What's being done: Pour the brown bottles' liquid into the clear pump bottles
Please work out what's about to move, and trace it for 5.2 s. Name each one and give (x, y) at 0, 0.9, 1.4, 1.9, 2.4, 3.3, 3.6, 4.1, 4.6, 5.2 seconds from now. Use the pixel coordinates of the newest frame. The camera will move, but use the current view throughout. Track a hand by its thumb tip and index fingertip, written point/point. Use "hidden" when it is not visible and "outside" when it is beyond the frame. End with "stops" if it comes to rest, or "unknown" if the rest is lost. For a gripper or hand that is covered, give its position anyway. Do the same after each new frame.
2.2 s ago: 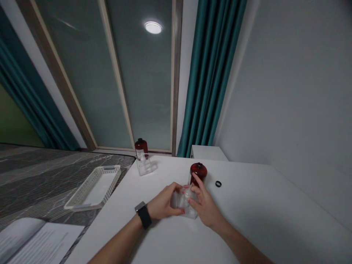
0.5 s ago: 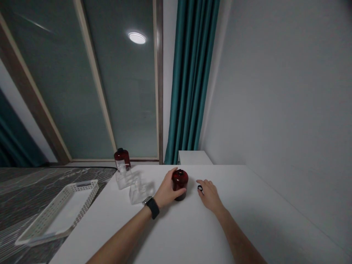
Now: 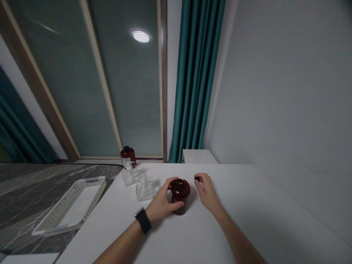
brown bottle with white label: (180, 196) (179, 196) (179, 197) (180, 196) (180, 196) (180, 196) (179, 197) (176, 206) stops
small black bottle cap: (197, 179) (178, 181) (178, 181) (180, 183) (179, 183) (180, 183) (179, 185) (175, 192) stops
left hand: (181, 203)/(179, 179) (183, 204)/(179, 180) (184, 204)/(179, 180) (183, 205)/(179, 179) (184, 205)/(179, 179) (184, 205)/(179, 179) (181, 203)/(178, 181) (182, 197)/(177, 192) (180, 195)/(176, 190) (179, 196)/(177, 193)
right hand: (196, 180)/(194, 178) (184, 184)/(180, 183) (185, 185)/(181, 184) (185, 187)/(185, 179) (182, 187)/(182, 182) (184, 189)/(182, 179) (185, 191)/(184, 180) (182, 210)/(176, 187) (180, 210)/(175, 188) (178, 214)/(175, 189)

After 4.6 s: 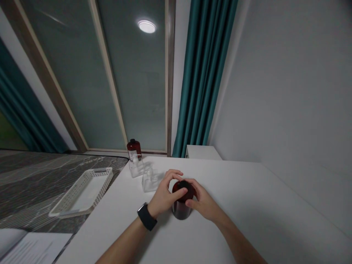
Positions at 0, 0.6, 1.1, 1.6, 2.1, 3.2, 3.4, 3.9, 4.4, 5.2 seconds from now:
brown bottle with white label: (183, 200) (182, 201) (182, 201) (181, 199) (181, 202) (181, 202) (181, 202) (178, 187) (161, 163) (144, 150)
small black bottle cap: (184, 185) (184, 186) (184, 186) (182, 184) (183, 186) (182, 188) (183, 187) (180, 173) (162, 153) (145, 141)
left hand: (187, 188)/(183, 183) (186, 189)/(184, 186) (187, 189)/(188, 185) (178, 185)/(184, 181) (184, 192)/(183, 186) (172, 181)/(179, 177) (168, 181)/(174, 182) (133, 177)/(138, 183) (128, 160)/(125, 157) (133, 174)/(131, 166)
right hand: (187, 203)/(182, 181) (185, 206)/(182, 183) (183, 205)/(180, 184) (190, 194)/(191, 177) (187, 203)/(182, 184) (191, 197)/(184, 181) (186, 200)/(184, 180) (183, 183)/(184, 170) (165, 160)/(167, 153) (148, 149)/(150, 143)

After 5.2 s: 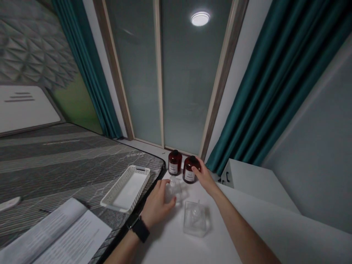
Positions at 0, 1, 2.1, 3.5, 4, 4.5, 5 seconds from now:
clear square pump bottle: (195, 218) (195, 218) (195, 218) (186, 230) (195, 204) (190, 201) (185, 194)
left hand: (173, 197)/(171, 184) (171, 195)/(167, 184) (168, 198)/(169, 185) (167, 201)/(172, 184) (169, 201)/(174, 184) (168, 199)/(174, 183) (172, 194)/(167, 176)
right hand: (192, 166)/(194, 157) (189, 182)/(191, 165) (197, 180)/(196, 169) (197, 248)/(185, 208) (197, 218)/(198, 195) (198, 214)/(197, 200) (188, 205)/(189, 193)

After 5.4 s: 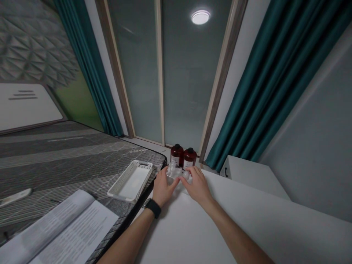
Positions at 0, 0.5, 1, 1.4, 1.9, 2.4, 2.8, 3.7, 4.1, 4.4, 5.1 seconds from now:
clear square pump bottle: (185, 176) (185, 176) (187, 182) (187, 182) (188, 182) (183, 178) (178, 175) (186, 180) (184, 178) (183, 176) (183, 174)
left hand: (177, 178)/(169, 167) (177, 177)/(170, 167) (177, 177)/(171, 167) (178, 178)/(169, 169) (177, 183)/(172, 173) (177, 180)/(169, 174) (177, 181)/(170, 174) (173, 179)/(167, 168) (170, 179)/(168, 173) (167, 178)/(166, 171) (166, 173)/(167, 170)
right hand: (182, 176)/(185, 171) (183, 177)/(183, 171) (188, 180)/(183, 171) (189, 179)/(183, 169) (194, 181)/(185, 170) (170, 171)/(171, 168) (173, 174)/(170, 168) (187, 187)/(188, 175) (185, 184)/(186, 172) (184, 182)/(185, 171) (184, 181)/(185, 168)

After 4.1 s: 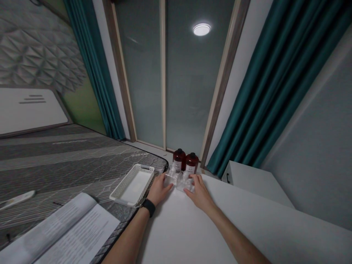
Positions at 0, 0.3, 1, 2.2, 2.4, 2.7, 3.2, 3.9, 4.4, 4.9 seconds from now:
left hand: (172, 184)/(170, 178) (169, 183)/(168, 176) (168, 177)/(169, 175) (169, 182)/(169, 174) (168, 183)/(165, 170) (169, 183)/(170, 177) (200, 207)/(203, 207) (234, 237)/(240, 235) (225, 239)/(230, 229) (224, 243)/(229, 231)
right hand: (187, 189)/(188, 178) (186, 187)/(186, 176) (186, 186)/(187, 173) (187, 187)/(189, 172) (189, 187)/(191, 172) (194, 191)/(195, 174) (226, 217)/(222, 197) (265, 259)/(256, 232) outside/(251, 239) outside/(245, 240)

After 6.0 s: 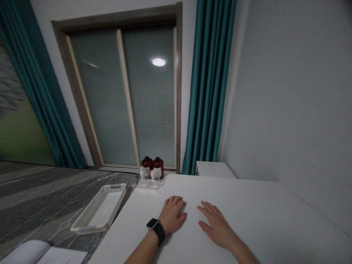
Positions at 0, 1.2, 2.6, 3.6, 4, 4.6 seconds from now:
clear square pump bottle: (155, 181) (155, 181) (158, 185) (157, 192) stops
left hand: (183, 215)/(187, 206) (149, 187)/(150, 181) (142, 182)/(141, 184) (158, 195)/(158, 183) (159, 197)/(158, 186) (159, 197)/(157, 186)
right hand: (202, 222)/(198, 208) (194, 228)/(186, 214) (158, 189)/(160, 180) (171, 194)/(167, 182) (158, 166)/(163, 157) (157, 168)/(159, 162)

